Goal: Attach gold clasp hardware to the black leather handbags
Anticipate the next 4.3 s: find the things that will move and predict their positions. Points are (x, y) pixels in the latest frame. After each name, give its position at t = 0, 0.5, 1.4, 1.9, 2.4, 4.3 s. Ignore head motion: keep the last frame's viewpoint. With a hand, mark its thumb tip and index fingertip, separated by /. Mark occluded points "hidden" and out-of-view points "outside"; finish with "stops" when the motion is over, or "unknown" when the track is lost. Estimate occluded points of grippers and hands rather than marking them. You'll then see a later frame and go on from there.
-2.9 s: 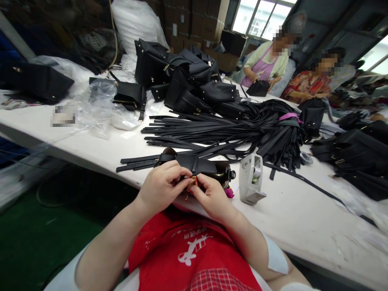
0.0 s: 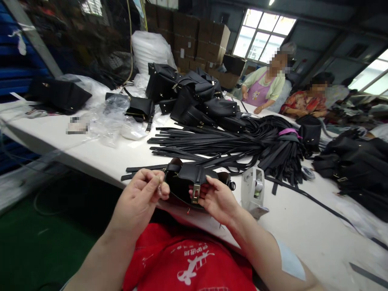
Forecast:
black leather handbag: (193, 183) (181, 191) (190, 205) (190, 206) (190, 207) (189, 216)
left hand: (164, 176)/(154, 181) (126, 175)/(128, 174) (158, 205)/(153, 193) (152, 198)/(152, 192) (155, 204)/(156, 197) (149, 196)/(155, 189)
right hand: (205, 181)/(199, 184) (189, 170)/(178, 181) (192, 186)/(187, 189) (156, 215)/(159, 208) (155, 222)/(161, 217) (164, 219)/(167, 214)

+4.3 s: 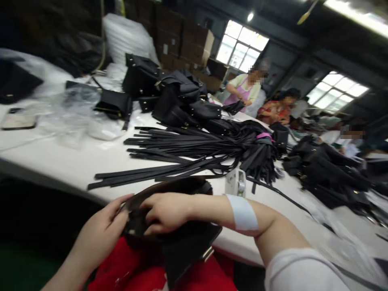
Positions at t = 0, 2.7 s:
right hand: (143, 235)/(147, 228) (248, 159)/(247, 160)

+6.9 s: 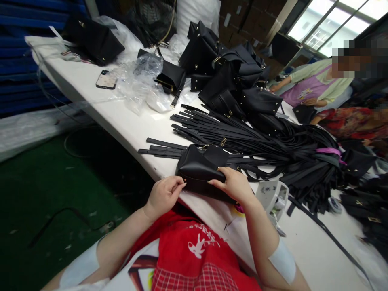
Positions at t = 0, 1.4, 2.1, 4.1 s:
black leather handbag: (204, 171) (201, 170) (197, 170) outside
left hand: (182, 185)/(181, 187) (176, 184)/(175, 180) (170, 174)/(172, 175) unknown
right hand: (210, 181)/(218, 171) (207, 175)/(217, 180) (201, 176)/(210, 181) outside

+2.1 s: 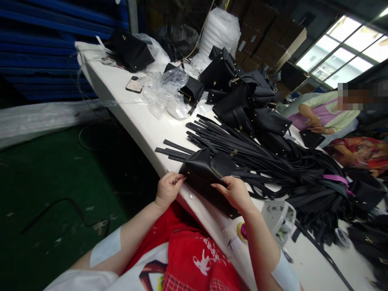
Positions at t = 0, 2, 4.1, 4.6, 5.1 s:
black leather handbag: (209, 178) outside hidden hidden hidden
right hand: (213, 184)/(221, 191) outside (283, 147)/(287, 145) (279, 144)/(283, 144) (294, 154)/(298, 159)

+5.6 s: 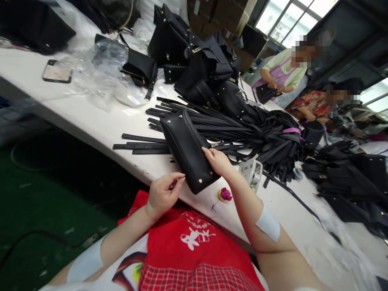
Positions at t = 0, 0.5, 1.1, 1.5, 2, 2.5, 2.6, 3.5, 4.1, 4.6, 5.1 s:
black leather handbag: (189, 151) (175, 160) (174, 160) (175, 160) (167, 156) (165, 156) (164, 155) (163, 155) (164, 164) (167, 168) (166, 167)
left hand: (184, 180)/(184, 176) (185, 198)/(184, 197) (181, 202)/(184, 199) (169, 188)/(168, 190) (168, 181)/(168, 185) (167, 180)/(166, 181) (167, 180)/(166, 180) (166, 181)/(171, 181) (118, 167)/(124, 179) (129, 156)/(133, 154) (126, 156)/(131, 155)
right hand: (203, 148)/(206, 159) (178, 177)/(192, 168) (175, 178)/(188, 172) (176, 178)/(188, 171) (174, 183)/(168, 180) (170, 185)/(168, 186) (169, 185)/(168, 186) (172, 182)/(169, 187) (172, 186)/(172, 166) (177, 184)/(174, 167) (176, 185)/(174, 167)

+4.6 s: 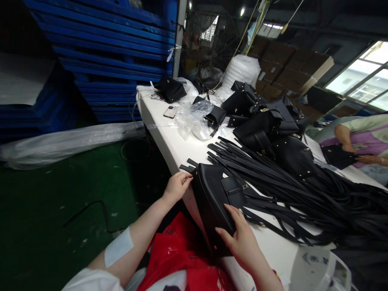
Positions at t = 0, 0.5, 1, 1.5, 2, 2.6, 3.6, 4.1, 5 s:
black leather handbag: (217, 204) (216, 202) (216, 202) (216, 203) (219, 203) (217, 200) (261, 193) (254, 198) (241, 223)
left hand: (191, 179)/(193, 178) (188, 177)/(191, 178) (190, 180)/(195, 181) (186, 175)/(188, 175) (194, 172)/(195, 174) (185, 174)/(186, 174) (185, 178)/(180, 187) (220, 181)/(209, 189) (222, 193)/(216, 203)
right hand: (222, 228)/(224, 207) (222, 228)/(224, 206) (221, 227)/(224, 206) (222, 227)/(225, 207) (222, 228)/(225, 208) (219, 231)/(224, 208) (274, 186)/(267, 179) (257, 231)/(250, 217) (223, 208)/(218, 202)

